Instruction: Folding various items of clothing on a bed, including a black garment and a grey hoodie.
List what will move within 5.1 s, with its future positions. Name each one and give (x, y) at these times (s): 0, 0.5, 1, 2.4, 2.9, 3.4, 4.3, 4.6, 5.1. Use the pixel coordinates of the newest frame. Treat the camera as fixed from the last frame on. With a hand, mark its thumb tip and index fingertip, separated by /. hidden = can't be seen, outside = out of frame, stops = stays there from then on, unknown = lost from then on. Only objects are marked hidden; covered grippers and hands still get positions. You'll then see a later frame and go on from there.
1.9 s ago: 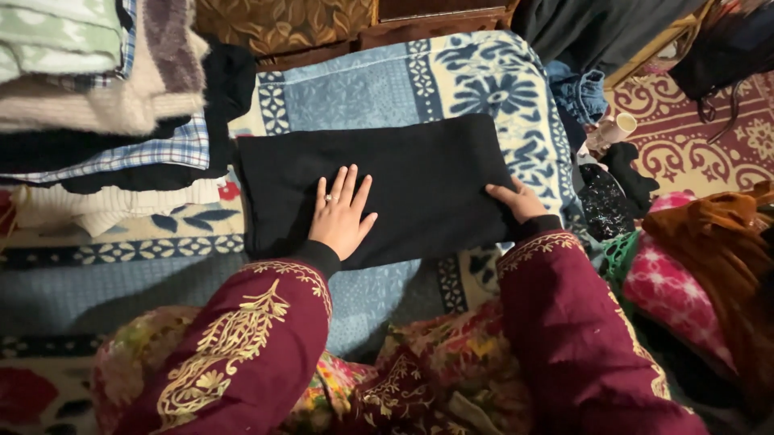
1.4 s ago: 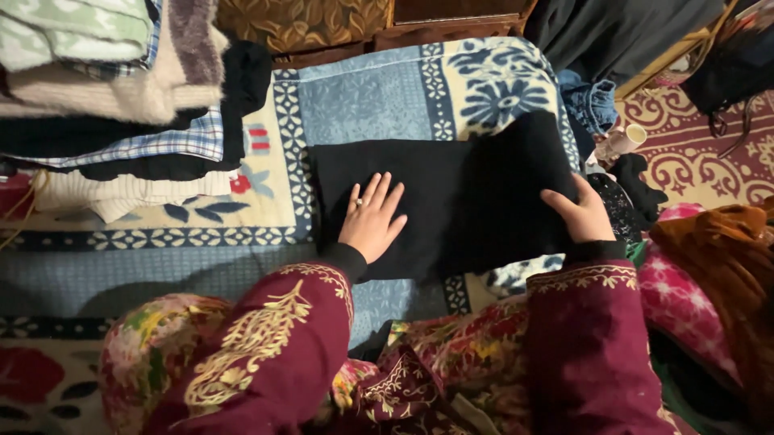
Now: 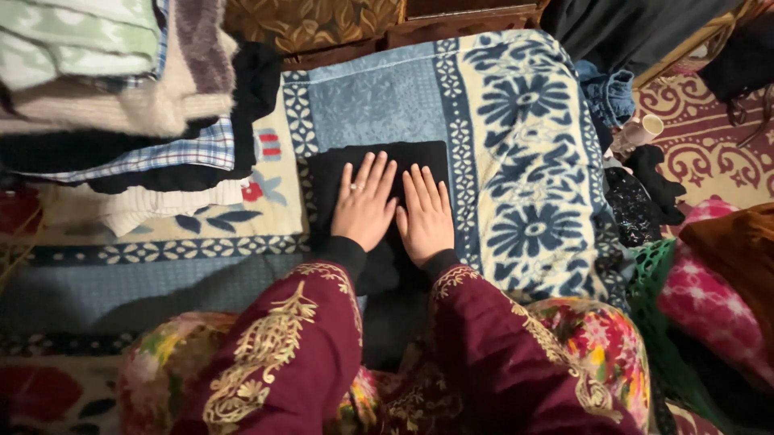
left hand: (394, 200)/(393, 163) (360, 185)/(348, 151) (370, 280)/(369, 272) (401, 236)/(397, 196) (398, 223)/(387, 184) (405, 197)/(397, 154) (388, 180)/(374, 140) (379, 178)/(362, 144) (404, 195)/(397, 157)
right hand: (400, 208)/(406, 173) (412, 191)/(439, 156) (450, 266)/(466, 222) (408, 234)/(414, 195) (423, 217)/(437, 180) (417, 197)/(426, 161) (405, 205)/(412, 164) (428, 193)/(440, 160) (411, 200)/(422, 161)

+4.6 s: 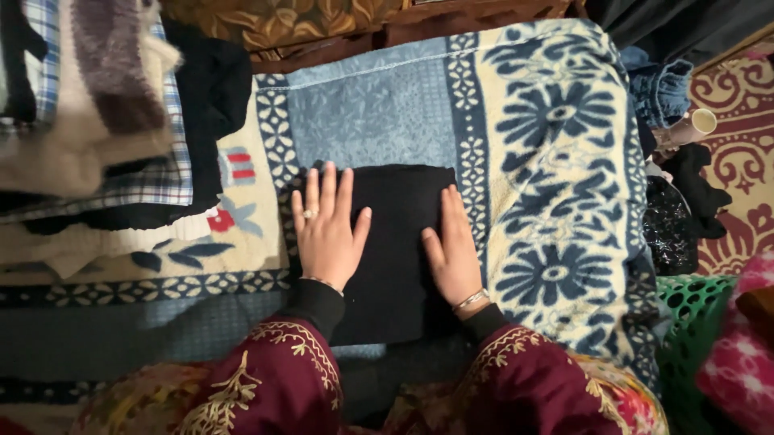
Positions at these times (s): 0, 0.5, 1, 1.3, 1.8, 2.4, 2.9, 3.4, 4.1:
left hand: (368, 212)/(348, 171) (397, 234)/(390, 189) (397, 234)/(386, 190) (396, 233)/(387, 189) (394, 235)/(387, 189) (333, 201)/(290, 178) (342, 207)/(318, 202) (351, 213)/(332, 201) (368, 203)/(339, 175)
right hand: (427, 230)/(443, 190) (405, 240)/(421, 195) (383, 258)/(393, 209) (421, 226)/(438, 187) (394, 240)/(405, 197) (442, 214)/(455, 190) (423, 218)/(428, 206) (418, 218)/(426, 218) (444, 196)/(450, 201)

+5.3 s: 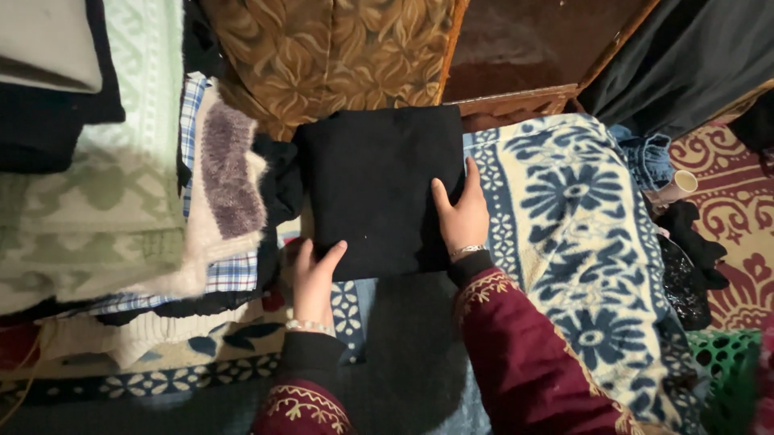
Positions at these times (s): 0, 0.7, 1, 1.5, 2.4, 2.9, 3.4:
black folded garment: (385, 191) (350, 190) stops
left hand: (349, 234)/(317, 227) (319, 246)/(275, 222) (366, 251)/(346, 208) (437, 290)/(436, 240) (448, 314)/(465, 287) stops
right hand: (434, 182)/(470, 157) (407, 179)/(433, 141) (362, 206)/(368, 163) (453, 269)/(457, 226) (642, 270)/(651, 247) (670, 269)/(678, 246) (687, 271)/(693, 250)

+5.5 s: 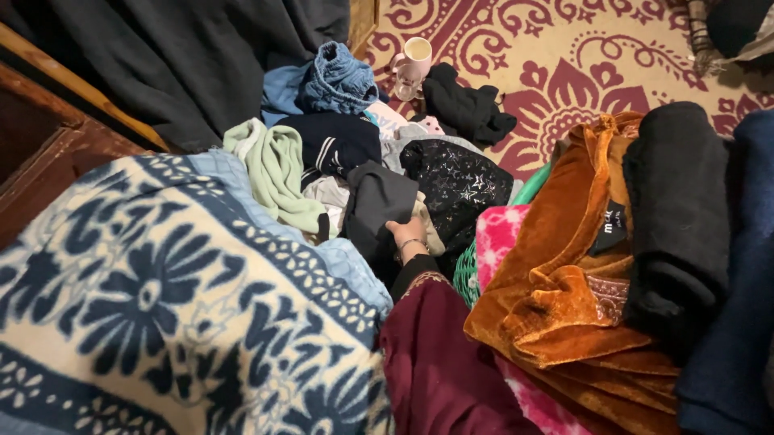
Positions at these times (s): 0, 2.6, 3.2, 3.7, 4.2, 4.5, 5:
grey zip hoodie: (379, 208) (279, 352) (299, 318) outside (256, 330) (273, 316) (279, 308)
right hand: (386, 222)/(408, 216) (384, 295)/(389, 256) (366, 272)/(376, 266) (192, 406)/(190, 388) (393, 249)/(411, 258) (380, 252)/(385, 257) (380, 261)/(376, 260)

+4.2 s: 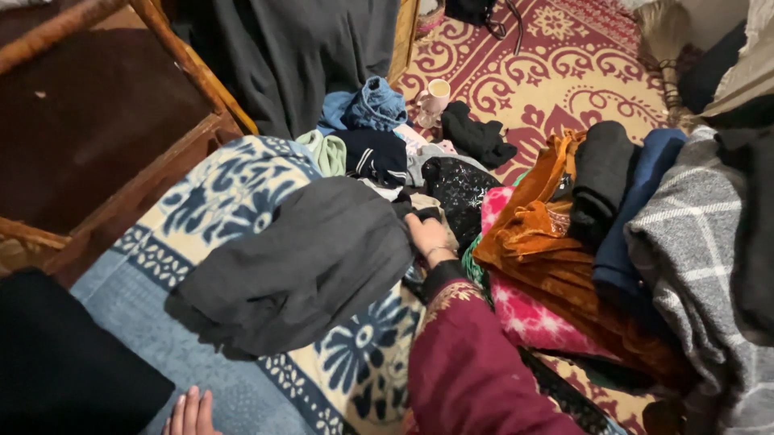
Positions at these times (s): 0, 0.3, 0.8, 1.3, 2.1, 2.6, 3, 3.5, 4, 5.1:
grey zip hoodie: (302, 266) (310, 268) (311, 270) (306, 265) (287, 292) (291, 286) (288, 295) (308, 299) (313, 306) (285, 349)
left hand: (221, 428)/(211, 391) (232, 424)/(220, 394) outside/(219, 398) (226, 434)/(216, 398) outside/(213, 402) outside/(211, 402) outside/(213, 402) outside/(217, 404) (248, 427)/(213, 403) (244, 399)/(215, 386)
right hand: (406, 215)/(418, 229) (394, 225)/(397, 234) (393, 241)/(389, 241) (417, 204)/(417, 185) (330, 304)/(315, 279) (391, 251)/(418, 224) (345, 267)/(328, 255) (294, 369)/(272, 358) (318, 362)/(303, 365) (315, 358)/(302, 317)

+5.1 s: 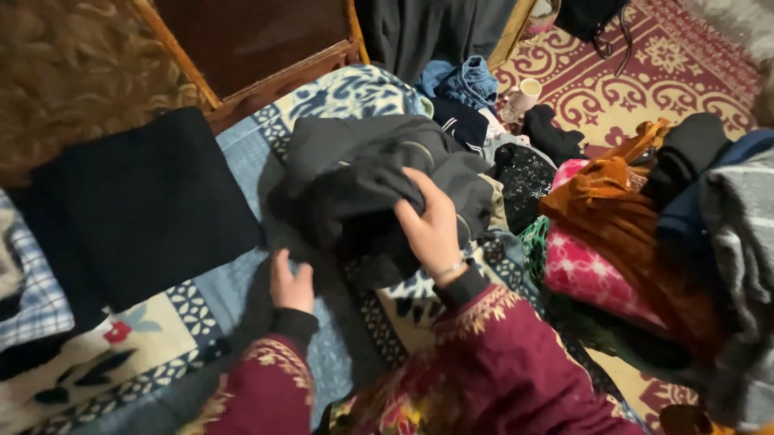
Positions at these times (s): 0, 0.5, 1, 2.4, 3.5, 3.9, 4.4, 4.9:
grey zip hoodie: (377, 193) (337, 291) (334, 284) (295, 352) (311, 268) (318, 209) (321, 225) (322, 231)
left hand: (304, 264)/(284, 248) (264, 326)/(257, 305) (308, 348)/(273, 302) (167, 357)/(177, 339) (201, 295)/(186, 230) (214, 290)/(200, 257) (255, 301)/(235, 279) (270, 295)/(269, 284)
right hand: (397, 208)/(398, 172) (305, 374)/(296, 345) (379, 277)/(382, 227) (418, 313)/(426, 281) (420, 251)/(419, 222) (441, 257)/(441, 233) (335, 339)/(313, 289) (323, 320)/(311, 309)

